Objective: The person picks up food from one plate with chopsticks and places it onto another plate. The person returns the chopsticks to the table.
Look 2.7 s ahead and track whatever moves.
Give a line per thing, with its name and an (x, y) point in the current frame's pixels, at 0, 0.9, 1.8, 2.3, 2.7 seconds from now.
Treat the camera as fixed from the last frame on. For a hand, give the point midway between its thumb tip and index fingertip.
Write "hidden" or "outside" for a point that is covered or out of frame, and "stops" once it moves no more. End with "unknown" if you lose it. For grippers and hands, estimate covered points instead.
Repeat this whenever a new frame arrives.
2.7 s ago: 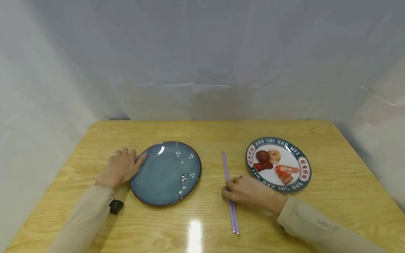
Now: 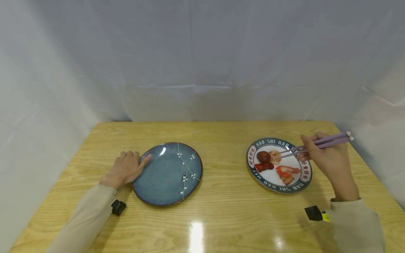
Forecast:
pair of purple chopsticks: (313, 145) (312, 147) (314, 146) (310, 146) (303, 146)
lotus root slice: (275, 157) (279, 156) (276, 148) (272, 147) (266, 146)
right hand: (293, 140) (295, 138) (297, 135) (293, 134) (287, 135)

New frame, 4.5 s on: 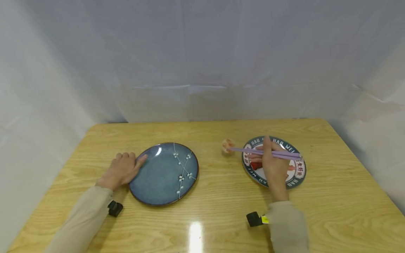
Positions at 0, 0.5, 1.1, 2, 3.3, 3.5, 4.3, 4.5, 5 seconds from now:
pair of purple chopsticks: (263, 153) (252, 154) (239, 156) (218, 159) (194, 162) (193, 162) (196, 160) (199, 161) (212, 157)
lotus root slice: (228, 146) (218, 146) (206, 147) (186, 149) (167, 155) stops
right hand: (254, 141) (243, 143) (230, 145) (208, 148) (185, 156) (183, 156) (186, 154) (188, 155) (202, 150)

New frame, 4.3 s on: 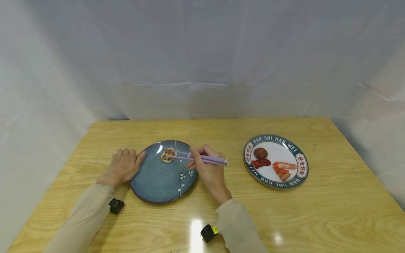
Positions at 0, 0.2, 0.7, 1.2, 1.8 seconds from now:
pair of purple chopsticks: (197, 158) (200, 159) (214, 155) (241, 151) (265, 152)
right hand: (187, 152) (189, 153) (204, 148) (227, 143) (247, 144)

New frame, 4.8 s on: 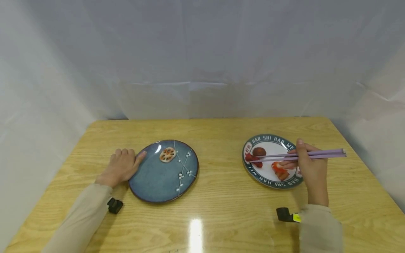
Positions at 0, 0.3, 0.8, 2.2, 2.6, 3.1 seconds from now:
pair of purple chopsticks: (297, 156) (297, 155) (293, 155) (280, 152) (276, 152) (270, 151)
dark red meat piece: (254, 160) (253, 159) (249, 157) (238, 156) (234, 155) (230, 155)
right hand: (285, 144) (284, 143) (281, 143) (269, 141) (265, 140) (259, 139)

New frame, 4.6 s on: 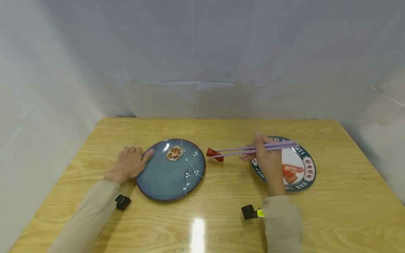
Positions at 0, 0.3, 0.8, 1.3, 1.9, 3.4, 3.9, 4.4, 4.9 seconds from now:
pair of purple chopsticks: (254, 149) (249, 150) (240, 151) (231, 152) (222, 155) (205, 163) (200, 166) (196, 168) (193, 171)
dark red meat piece: (215, 155) (211, 156) (202, 159) (196, 162) (190, 167) (175, 176) (170, 180) (167, 183) (165, 185)
right hand: (244, 138) (239, 139) (229, 140) (221, 142) (211, 145) (193, 154) (187, 158) (183, 160) (180, 163)

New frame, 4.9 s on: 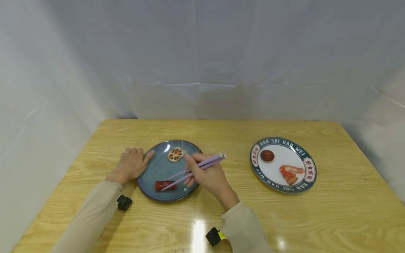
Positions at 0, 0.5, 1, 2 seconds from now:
pair of purple chopsticks: (193, 171) (195, 169) (200, 166) (243, 153)
right hand: (181, 164) (180, 164) (186, 161) (226, 145)

